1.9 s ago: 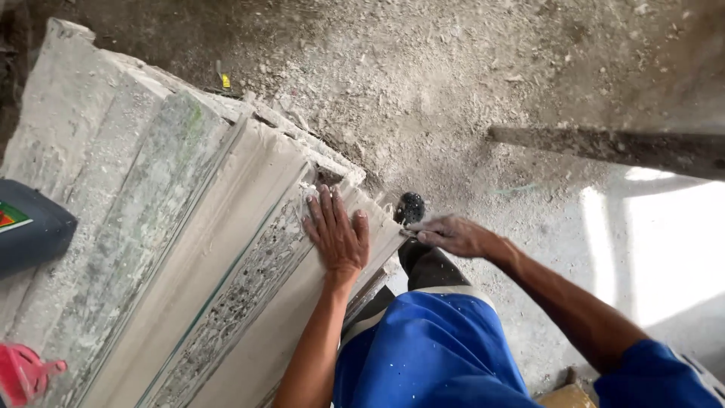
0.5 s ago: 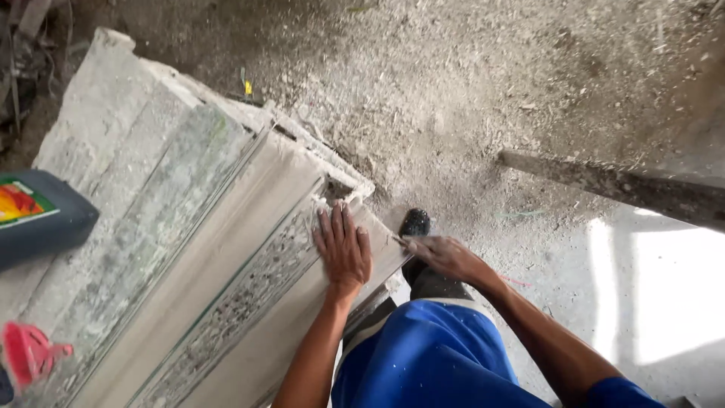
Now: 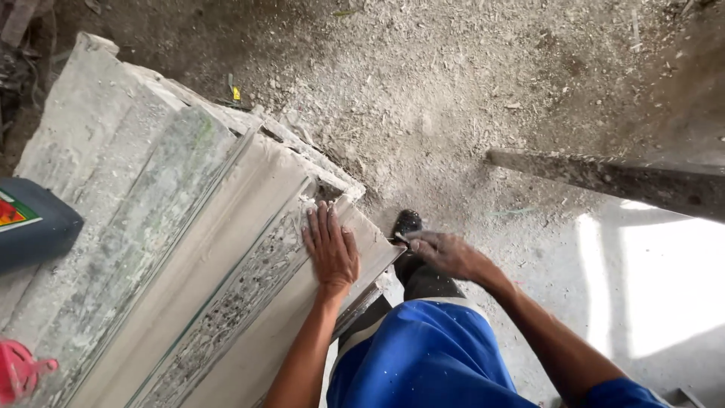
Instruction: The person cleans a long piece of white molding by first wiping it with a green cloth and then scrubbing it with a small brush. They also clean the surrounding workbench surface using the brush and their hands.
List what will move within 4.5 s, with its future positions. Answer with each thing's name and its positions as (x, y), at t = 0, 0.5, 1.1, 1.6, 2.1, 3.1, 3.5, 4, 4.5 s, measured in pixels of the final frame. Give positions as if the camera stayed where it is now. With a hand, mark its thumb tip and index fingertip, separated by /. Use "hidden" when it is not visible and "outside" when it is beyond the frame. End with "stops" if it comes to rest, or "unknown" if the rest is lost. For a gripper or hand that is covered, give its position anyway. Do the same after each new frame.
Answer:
small wooden-handled brush: (409, 241) (389, 197) (363, 184) (310, 221) (301, 226) (260, 72) (252, 241) (161, 320) (239, 374)
left hand: (348, 229)/(331, 205) (314, 281)/(289, 267) (219, 371)/(195, 367) (218, 382)/(203, 369) (215, 385)/(205, 370) (205, 399)/(197, 393) outside outside outside
right hand: (413, 243)/(403, 236) (386, 202)/(379, 191) (363, 193)/(363, 185) (320, 212)/(297, 208) (307, 222)/(294, 206) (289, 145)/(274, 132) (251, 231)/(250, 221) (159, 325)/(172, 319) (238, 398)/(256, 362)

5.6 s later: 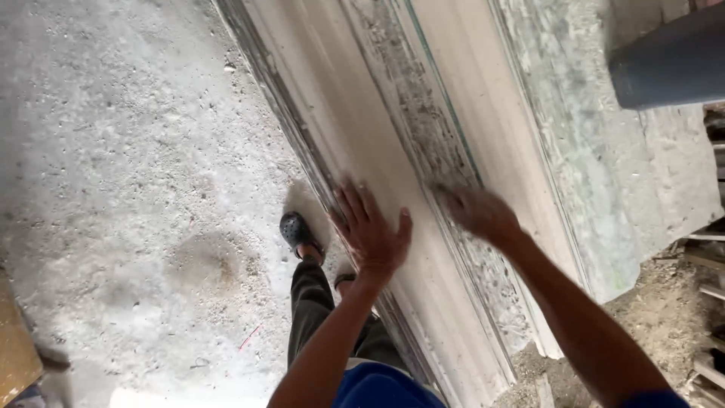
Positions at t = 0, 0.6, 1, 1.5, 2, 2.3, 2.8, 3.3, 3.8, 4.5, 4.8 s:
small wooden-handled brush: (450, 197) (466, 105) (473, 86) outside outside outside outside outside outside outside outside
left hand: (403, 209)/(357, 181) (377, 71)/(317, 47) outside outside outside outside outside outside outside outside outside
right hand: (437, 192)/(427, 177) (449, 100)/(441, 91) (462, 86)/(460, 83) outside outside outside outside outside outside outside outside

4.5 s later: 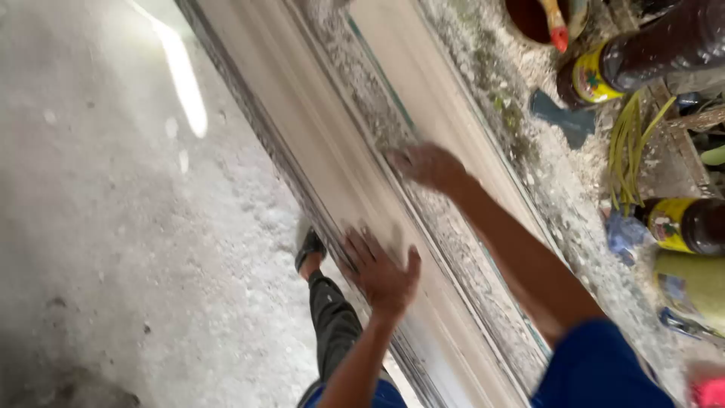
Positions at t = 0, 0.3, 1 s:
small wooden-handled brush: (401, 158) (414, 177) (343, 46)
left hand: (412, 247)/(361, 227) (412, 242)/(360, 217) outside
right hand: (398, 166)/(394, 159) (410, 179)/(403, 166) (339, 46)/(339, 52)

